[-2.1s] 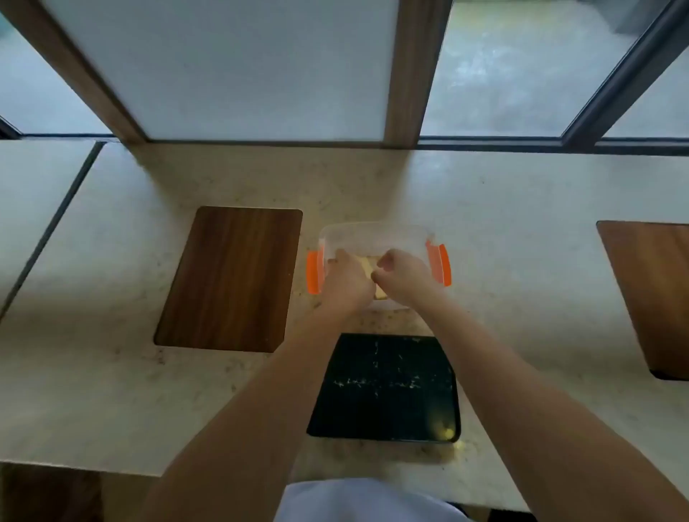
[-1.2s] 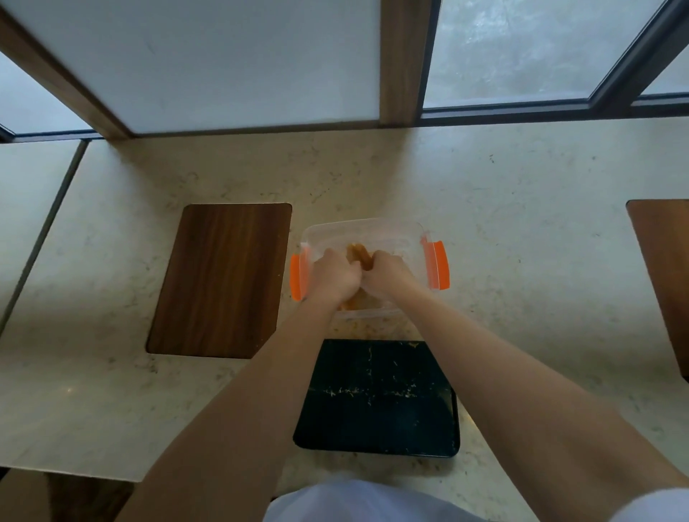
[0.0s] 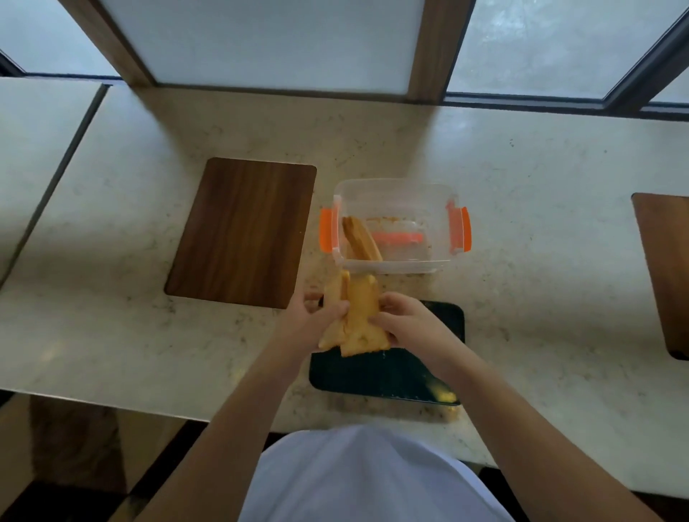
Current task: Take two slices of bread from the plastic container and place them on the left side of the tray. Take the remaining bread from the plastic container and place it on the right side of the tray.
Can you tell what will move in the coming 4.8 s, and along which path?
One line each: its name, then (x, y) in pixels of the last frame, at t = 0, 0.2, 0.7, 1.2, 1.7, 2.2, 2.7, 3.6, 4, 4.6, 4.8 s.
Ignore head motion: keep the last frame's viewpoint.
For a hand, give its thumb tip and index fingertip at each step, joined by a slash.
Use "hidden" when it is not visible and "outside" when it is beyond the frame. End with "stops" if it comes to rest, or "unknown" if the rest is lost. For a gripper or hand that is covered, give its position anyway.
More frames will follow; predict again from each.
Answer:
pale bread slice: (364, 315) (366, 332) (345, 323) (342, 317) (349, 317) stops
pale bread slice: (335, 310) (314, 335) (292, 339) (297, 331) (335, 343) (361, 348) (345, 368) (344, 362) stops
brown bread heel slice: hidden hidden hidden hidden hidden hidden hidden hidden hidden (405, 211) (422, 206)
pale bread slice: hidden hidden hidden hidden hidden hidden hidden hidden hidden (387, 210) (404, 208)
left hand: (348, 299)/(326, 293) (328, 328)/(304, 315) (315, 350)/(285, 322) (319, 344)/(290, 314) (341, 366)/(331, 320) (328, 343)/(332, 342) (324, 355)/(313, 370) (381, 218)/(381, 223) (376, 214)/(374, 227) (412, 193)/(386, 211) (424, 199)/(415, 215)
right hand: (365, 314)/(359, 305) (373, 327)/(367, 320) (349, 315)/(352, 310) (355, 341)/(353, 307) (347, 313)/(347, 317) (378, 338)/(383, 331) (367, 364)/(373, 349) (391, 228)/(387, 226) (367, 247)/(376, 249) (397, 208)/(395, 219) (414, 212)/(411, 212)

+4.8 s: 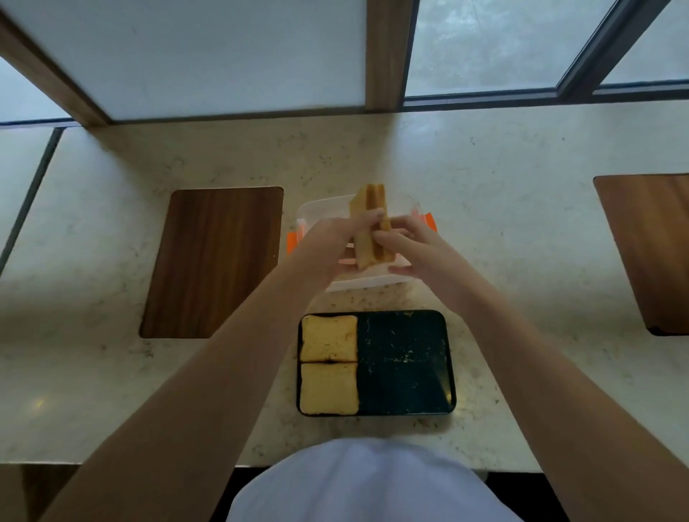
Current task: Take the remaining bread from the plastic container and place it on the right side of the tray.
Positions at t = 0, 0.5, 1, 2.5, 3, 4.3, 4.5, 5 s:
brown bread heel slice: (381, 223) (383, 368) (407, 361) (418, 335) stops
pale bread slice: (364, 226) (370, 372) (371, 368) (408, 356) (410, 372) (424, 386) stops
left hand: (381, 216)/(378, 231) (389, 368)/(393, 368) (384, 363)/(380, 363) (418, 387)/(400, 340) (379, 374)/(376, 360) (402, 379)/(394, 353) (404, 382)/(394, 359) (409, 382)/(397, 353)
right hand: (372, 231)/(372, 229) (384, 373)/(378, 368) (400, 376)/(412, 347) (411, 346)/(408, 342) (430, 367)/(432, 361) (436, 396)/(444, 353) (435, 392)/(440, 363) (437, 393)/(440, 359)

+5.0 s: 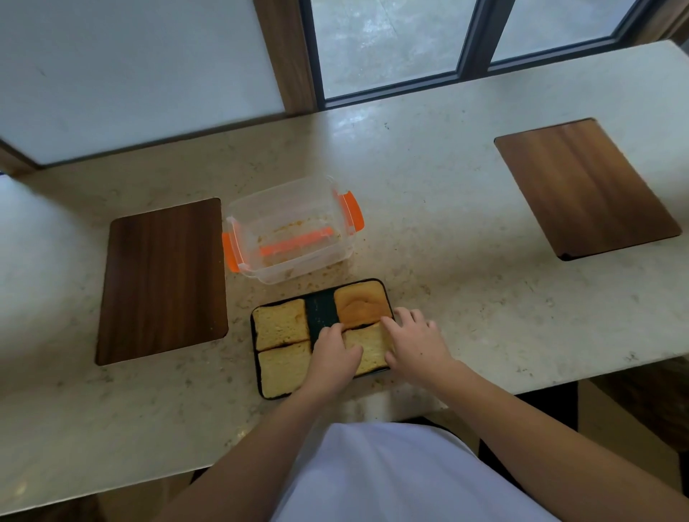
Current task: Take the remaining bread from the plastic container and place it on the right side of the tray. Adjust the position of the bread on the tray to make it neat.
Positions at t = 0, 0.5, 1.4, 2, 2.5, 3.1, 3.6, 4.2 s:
left hand: (357, 345)/(346, 323) (354, 336)/(344, 321) (266, 329)/(265, 340) (272, 323)/(257, 336) (245, 330)/(253, 355) (258, 359)/(253, 376) (264, 346)/(268, 350) (267, 317)/(273, 325)
right hand: (385, 349)/(384, 319) (383, 342)/(389, 331) (296, 332)/(309, 314) (303, 325)/(316, 312) (307, 339)/(317, 321) (307, 368)/(315, 352) (315, 345)/(326, 330) (303, 330)/(316, 316)

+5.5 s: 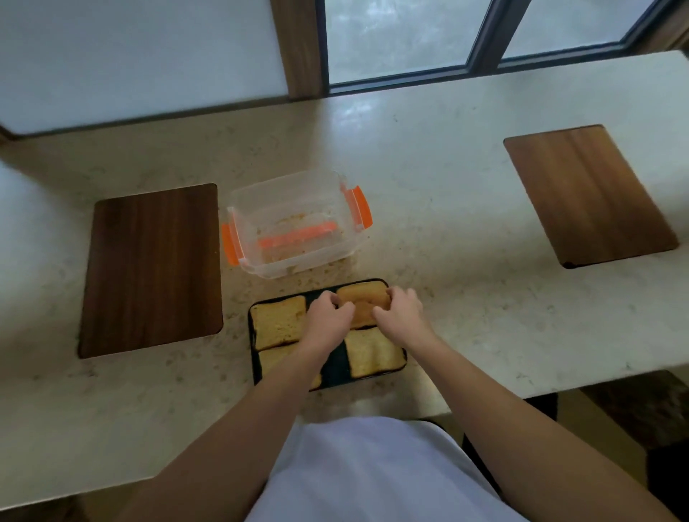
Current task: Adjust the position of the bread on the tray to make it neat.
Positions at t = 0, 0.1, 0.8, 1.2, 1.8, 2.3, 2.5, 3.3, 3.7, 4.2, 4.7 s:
brown bread heel slice: (364, 303) (364, 303) (347, 308) (348, 309) (348, 309) (348, 309) (348, 309) (347, 307) (355, 307) stops
pale bread slice: (375, 352) (375, 352) (375, 352) (375, 352) (372, 352) (356, 357) (355, 357) (362, 356) stops
left hand: (347, 303)/(343, 300) (350, 305)/(343, 301) (333, 308)/(333, 310) (337, 323)/(336, 320) (360, 343)/(355, 342) (340, 347)/(339, 347) (339, 347)/(338, 347) (339, 326)/(329, 310) (349, 323)/(337, 309) (324, 330)/(315, 318) (271, 336)/(257, 330)
right hand: (375, 308)/(389, 292) (376, 309)/(389, 293) (360, 310)/(370, 298) (376, 323)/(384, 306) (384, 343)/(392, 325) (364, 344)/(371, 330) (364, 343)/(371, 330) (362, 331)/(368, 317) (370, 328)/(375, 315) (365, 323)/(374, 308) (298, 345)/(312, 321)

